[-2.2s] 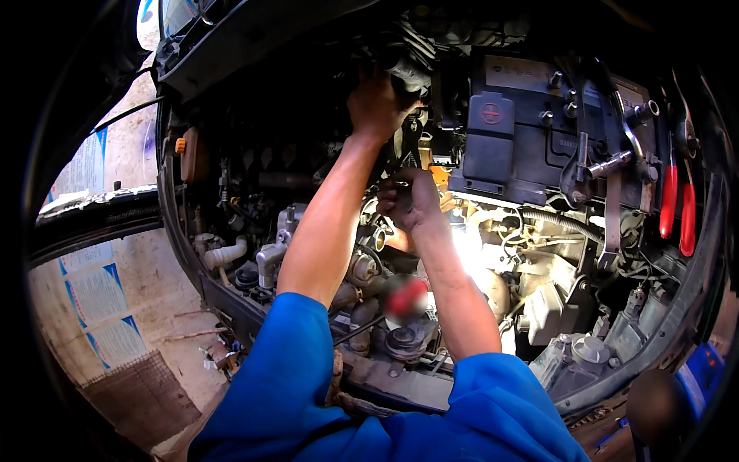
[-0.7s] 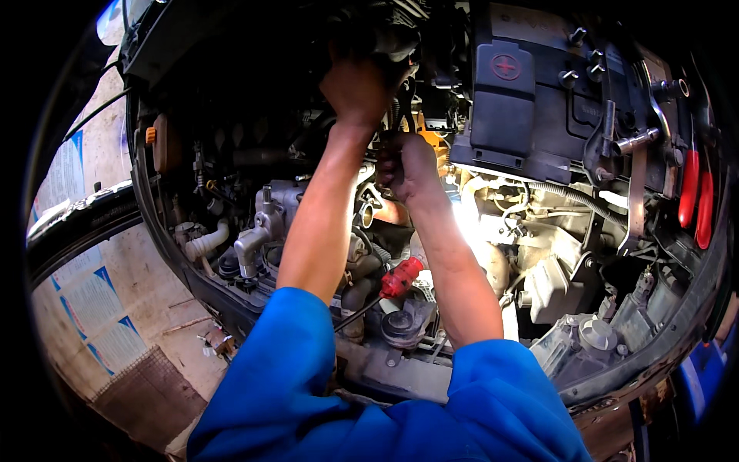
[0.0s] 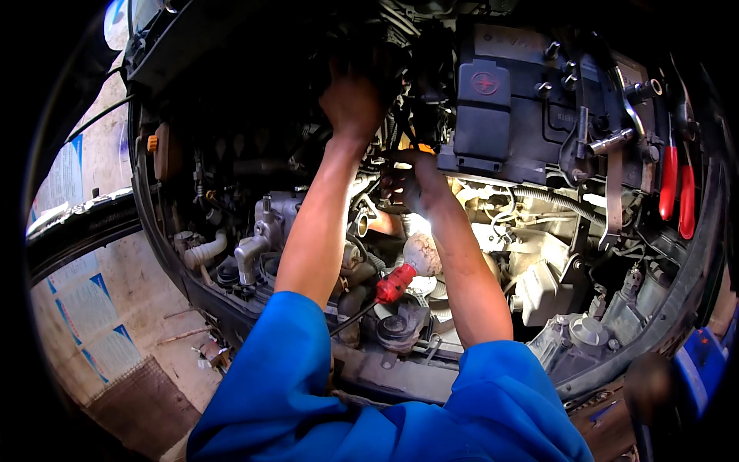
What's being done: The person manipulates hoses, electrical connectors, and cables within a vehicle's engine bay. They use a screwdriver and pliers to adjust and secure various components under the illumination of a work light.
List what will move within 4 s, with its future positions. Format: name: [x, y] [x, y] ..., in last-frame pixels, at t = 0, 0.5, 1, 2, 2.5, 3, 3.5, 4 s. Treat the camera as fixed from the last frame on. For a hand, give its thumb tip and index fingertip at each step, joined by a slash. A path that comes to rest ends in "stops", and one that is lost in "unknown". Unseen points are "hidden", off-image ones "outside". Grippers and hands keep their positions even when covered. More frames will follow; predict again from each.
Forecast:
long black pliers: [398, 133] [382, 142] [391, 138] [390, 136] [388, 133] [392, 123] [377, 112] [388, 115]
left hand: [394, 82]/[376, 49] [382, 72]/[351, 49] [379, 53]/[365, 14] [368, 24]/[370, 15] [389, 40]/[381, 23] [398, 40]/[388, 21] [405, 44]/[391, 24] [403, 44]/[388, 21]
right hand: [398, 156]/[387, 160] [385, 176]/[378, 188] [389, 172]/[386, 170] [388, 171]/[382, 174] [387, 179]/[376, 168] [391, 183]/[387, 185] [403, 141]/[370, 133] [401, 141]/[374, 136]

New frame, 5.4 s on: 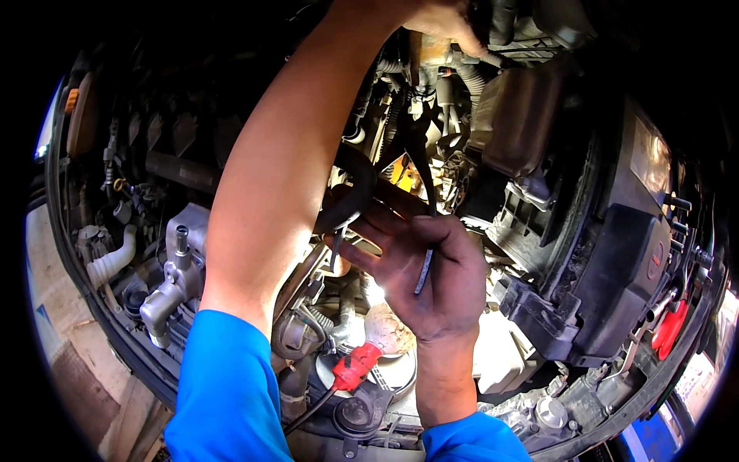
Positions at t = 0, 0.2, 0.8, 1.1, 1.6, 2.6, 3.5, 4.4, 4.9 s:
left hand: [471, 53]/[460, 1] [467, 49]/outside [463, 50]/[458, 6] [464, 50]/[450, 9] [462, 51]/[448, 5] [460, 51]/[452, 8] [462, 51]/[456, 9] [451, 58]/outside [435, 78]/[414, 9]
right hand: [416, 217]/[386, 185] [406, 227]/[383, 187] [408, 257]/[391, 193] [406, 259]/[389, 193] [418, 259]/[391, 174] [422, 238]/[386, 189] [427, 187]/[377, 184] [378, 200]/[374, 203] [380, 193]/[379, 199]

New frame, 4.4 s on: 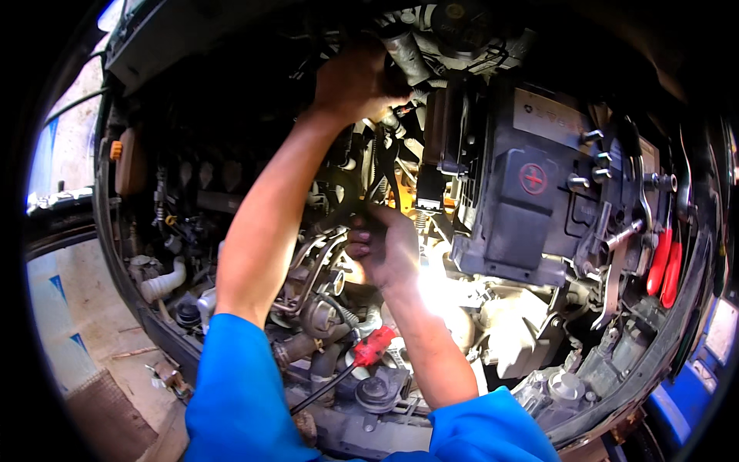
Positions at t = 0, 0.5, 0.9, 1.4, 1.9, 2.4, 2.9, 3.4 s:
left hand: [405, 95]/[382, 52] [398, 113]/[371, 66] [413, 90]/[400, 35] [387, 109]/[389, 93] [380, 101]/[374, 86] [369, 113]/[365, 104] [397, 113]/[411, 104] [352, 136]/[396, 111]
right hand: [373, 207]/[370, 210] [375, 203]/[375, 207] [364, 201]/[366, 207] [367, 188]/[364, 200] [363, 201]/[363, 212] [357, 214]/[361, 222] [364, 201]/[365, 208] [362, 196]/[367, 203]

